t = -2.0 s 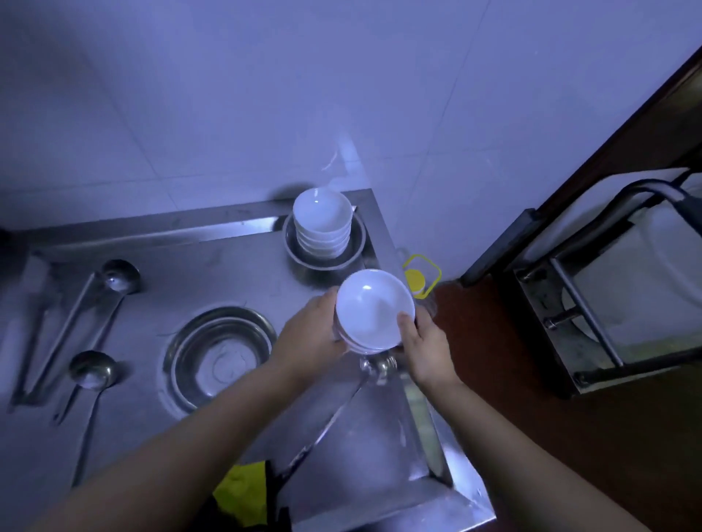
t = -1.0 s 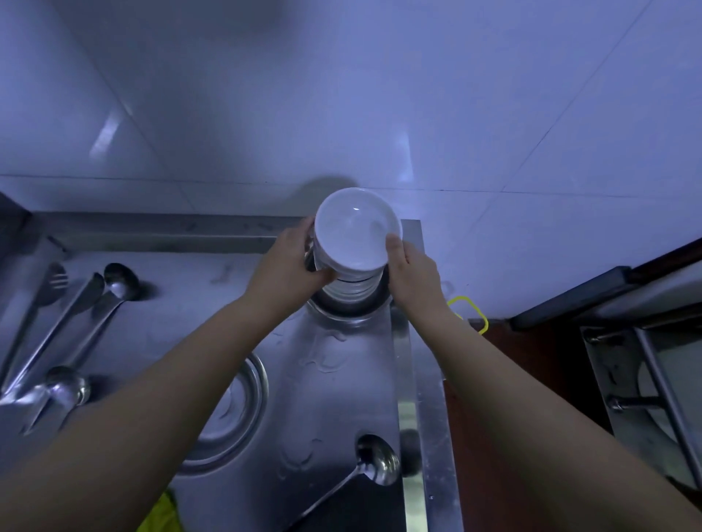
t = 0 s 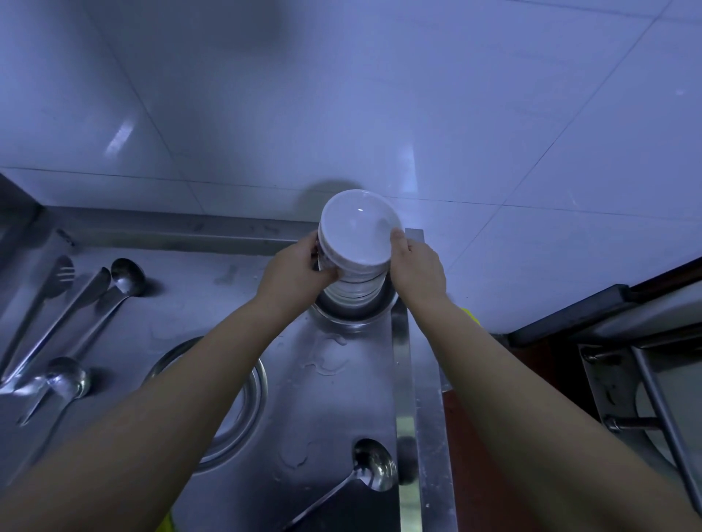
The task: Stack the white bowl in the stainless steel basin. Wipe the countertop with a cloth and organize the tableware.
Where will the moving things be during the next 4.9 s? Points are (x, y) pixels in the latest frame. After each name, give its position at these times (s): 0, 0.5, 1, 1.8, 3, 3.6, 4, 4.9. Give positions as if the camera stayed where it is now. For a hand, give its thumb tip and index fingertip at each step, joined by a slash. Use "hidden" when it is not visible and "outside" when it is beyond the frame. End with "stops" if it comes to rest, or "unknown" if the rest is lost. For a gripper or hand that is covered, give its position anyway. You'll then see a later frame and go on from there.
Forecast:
yellow cloth with black trim: (166, 525) (166, 525) (166, 525) (166, 525) (166, 525) outside outside outside
left hand: (341, 270)/(335, 237) (341, 272)/(336, 246) (339, 274)/(335, 248) (340, 278)/(333, 258) outside outside outside outside
right hand: (402, 227)/(397, 264) (395, 221)/(389, 262) (404, 223)/(395, 264) (397, 228)/(387, 267) outside/(221, 521) outside outside outside/(80, 514)

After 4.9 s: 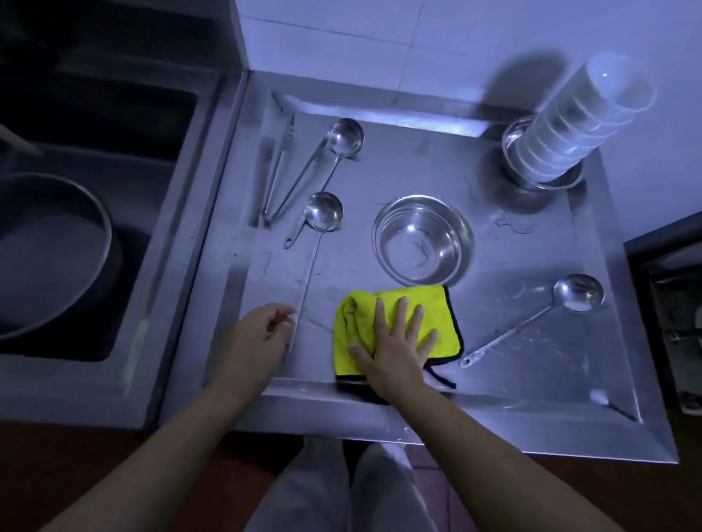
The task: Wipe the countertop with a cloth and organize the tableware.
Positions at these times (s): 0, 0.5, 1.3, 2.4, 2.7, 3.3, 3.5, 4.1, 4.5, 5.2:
yellow cloth with black trim: (395, 332) (350, 326) (381, 403) (559, 423) (588, 413) (544, 307) (550, 264) (552, 313) (557, 237) (456, 155)
long steel ladle: (540, 314) (540, 314) (540, 314) (540, 314) (532, 315) (397, 244) (373, 250) (386, 276) (386, 268) (386, 268)
left hand: (285, 316)/(295, 313) (267, 360)/(263, 334) (261, 374)/(263, 356) (465, 374)/(459, 358) (489, 345)/(478, 339) (382, 300)/(377, 311) (370, 305)/(362, 320) (436, 295)/(415, 274) (412, 268)/(387, 252) (402, 267)/(393, 255)
right hand: (350, 340)/(379, 299) (330, 360)/(325, 314) (367, 474)/(350, 403) (529, 461)/(524, 403) (551, 413)/(557, 366) (492, 302)/(535, 272) (500, 271)/(533, 235) (525, 342)/(531, 290) (514, 254)/(545, 208) (422, 167)/(453, 131)

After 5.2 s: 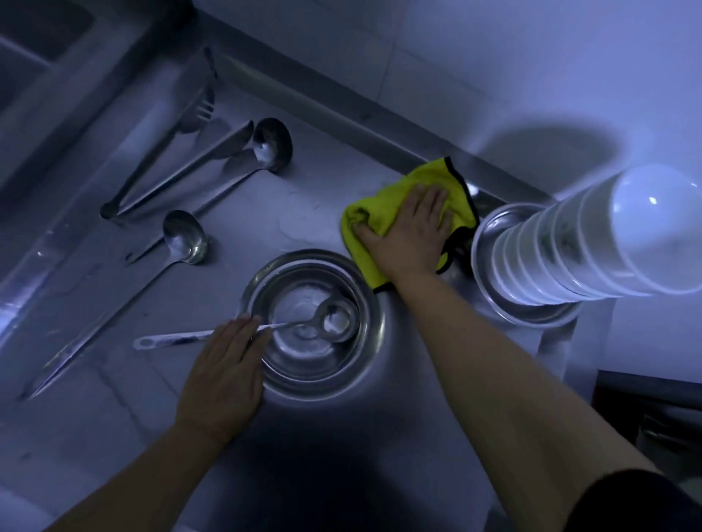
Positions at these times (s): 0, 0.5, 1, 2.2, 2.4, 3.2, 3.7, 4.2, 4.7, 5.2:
short stack of white bowls: (638, 233) (638, 233) (638, 233) (518, 184) (476, 166) (457, 152) (548, 188) (627, 228) (636, 237) (636, 237)
steel basin holding white bowls: (526, 265) (526, 265) (526, 265) (444, 244) (415, 234) (406, 223) (465, 248) (519, 271) (526, 270) (526, 270)
yellow cloth with black trim: (408, 223) (402, 226) (467, 411) (496, 350) (525, 299) (509, 276) (492, 379) (462, 441) (513, 405) outside
left hand: (252, 353)/(261, 326) (254, 357)/(265, 330) (297, 363)/(312, 339) (400, 249)/(397, 249) (373, 238)/(370, 239) (361, 222)/(358, 218) (419, 243)/(418, 240) (475, 272)/(467, 267) (398, 326)/(402, 322) (276, 520)/(282, 526)
right hand: (356, 220)/(424, 186) (361, 240)/(393, 193) (430, 430)/(474, 387) (459, 346)/(519, 319) (479, 289)/(550, 264) (478, 277)/(529, 239) (468, 369)/(522, 358) (430, 429)/(495, 416) (473, 411)/(535, 371) outside

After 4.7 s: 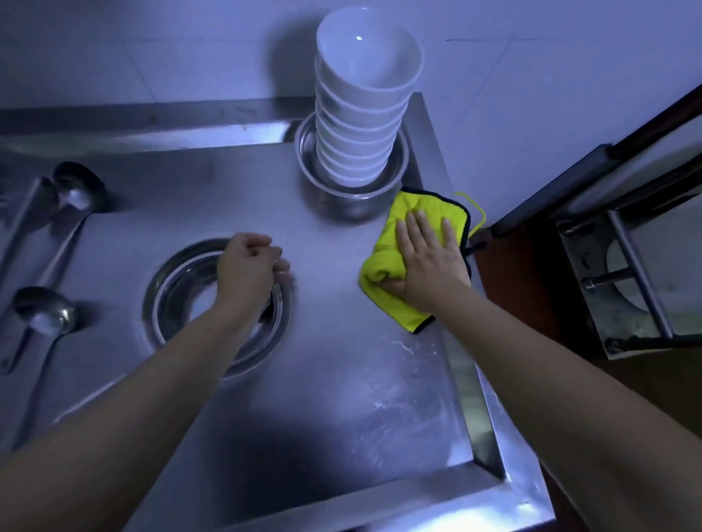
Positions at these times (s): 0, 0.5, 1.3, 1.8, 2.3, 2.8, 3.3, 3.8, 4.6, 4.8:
yellow cloth with black trim: (417, 258) (479, 463) (328, 288) (337, 447) (67, 427) (20, 474) stops
long steel ladle: (201, 331) (201, 331) (190, 331) (136, 358) outside (75, 395) (342, 352) (362, 309) (371, 329) (371, 329)
long steel ladle: (40, 362) (40, 362) (40, 362) (40, 362) (40, 362) (40, 362) (51, 351) (19, 371) (71, 255) (48, 259)
steel ladle: (55, 250) (55, 250) (55, 250) (55, 250) (55, 250) (55, 250) (55, 250) (55, 250) (57, 242) (35, 250)
left hand: (273, 251)/(270, 244) (260, 451)/(262, 447) (117, 402)/(112, 388) (31, 413)/(35, 427) outside outside outside outside outside/(14, 253) outside
right hand: (376, 275)/(401, 218) (446, 519)/(451, 431) (268, 313)/(319, 245) (246, 470)/(339, 397) outside/(44, 371) outside (324, 367)/(311, 370) (346, 349)/(364, 341) (177, 367)/(159, 343) (136, 354)/(120, 338)

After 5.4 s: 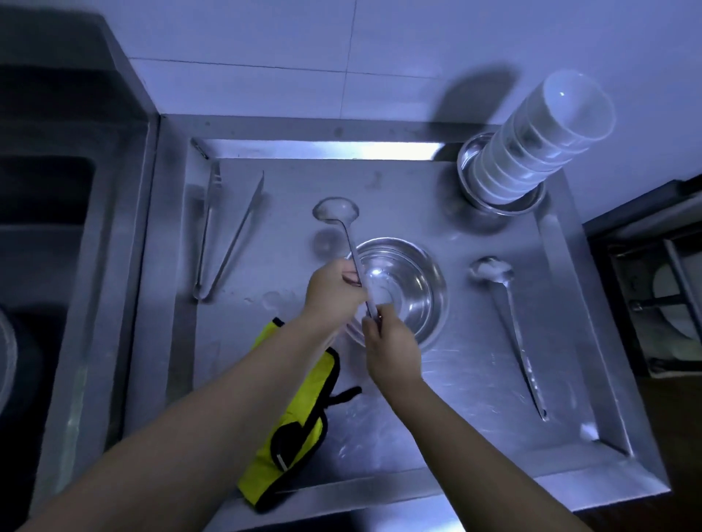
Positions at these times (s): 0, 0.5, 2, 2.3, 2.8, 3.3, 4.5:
yellow cloth with black trim: (292, 415) (292, 415) (292, 415) (257, 401) (171, 378) (144, 466) (143, 180)
long steel ladle: (355, 261) (507, 309) (527, 320) stops
steel ladle: (353, 259) (507, 308) (520, 321) stops
steel tongs: (223, 233) (224, 225) (486, 338) stops
left hand: (365, 295)/(367, 277) (240, 271)/(237, 250) (342, 380)/(349, 366) (127, 421)/(136, 401) outside outside (22, 365)/(34, 341)
right hand: (368, 314)/(373, 323) (525, 367)/(535, 367) (437, 397)/(434, 369) (210, 410)/(258, 350) (111, 400)/(168, 325) (83, 480)/(126, 403) (94, 168)/(129, 132)

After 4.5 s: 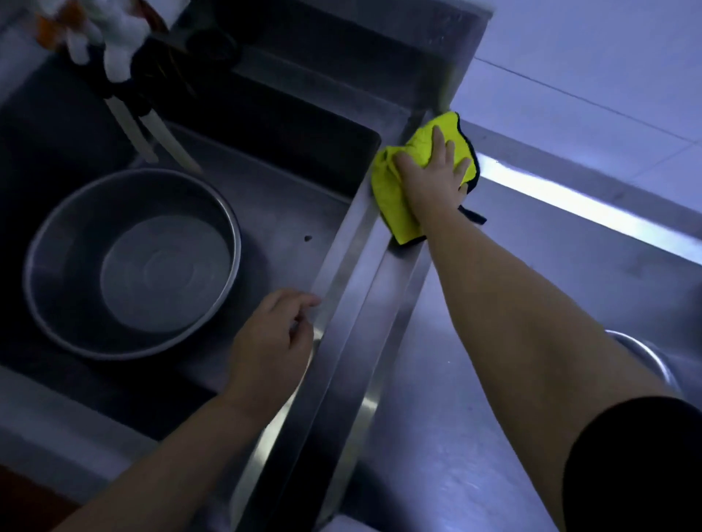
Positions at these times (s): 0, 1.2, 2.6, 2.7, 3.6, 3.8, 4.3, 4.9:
yellow cloth with black trim: (423, 178) (583, 242) (520, 351) (515, 360) (506, 267) (513, 219) (688, 293) (476, 397)
left hand: (304, 318)/(320, 301) (446, 291)/(451, 265) (474, 329)/(448, 307) (490, 336)/(459, 321) (436, 252)/(437, 233) (440, 248)/(439, 233) (441, 246)/(437, 233) (441, 248)/(440, 243)
right hand: (399, 154)/(437, 130) (551, 242)/(575, 211) (524, 307)/(499, 265) (523, 315)/(509, 282) (466, 245)/(475, 217) (479, 201)/(488, 170) (669, 264)/outside (421, 374)/(458, 329)

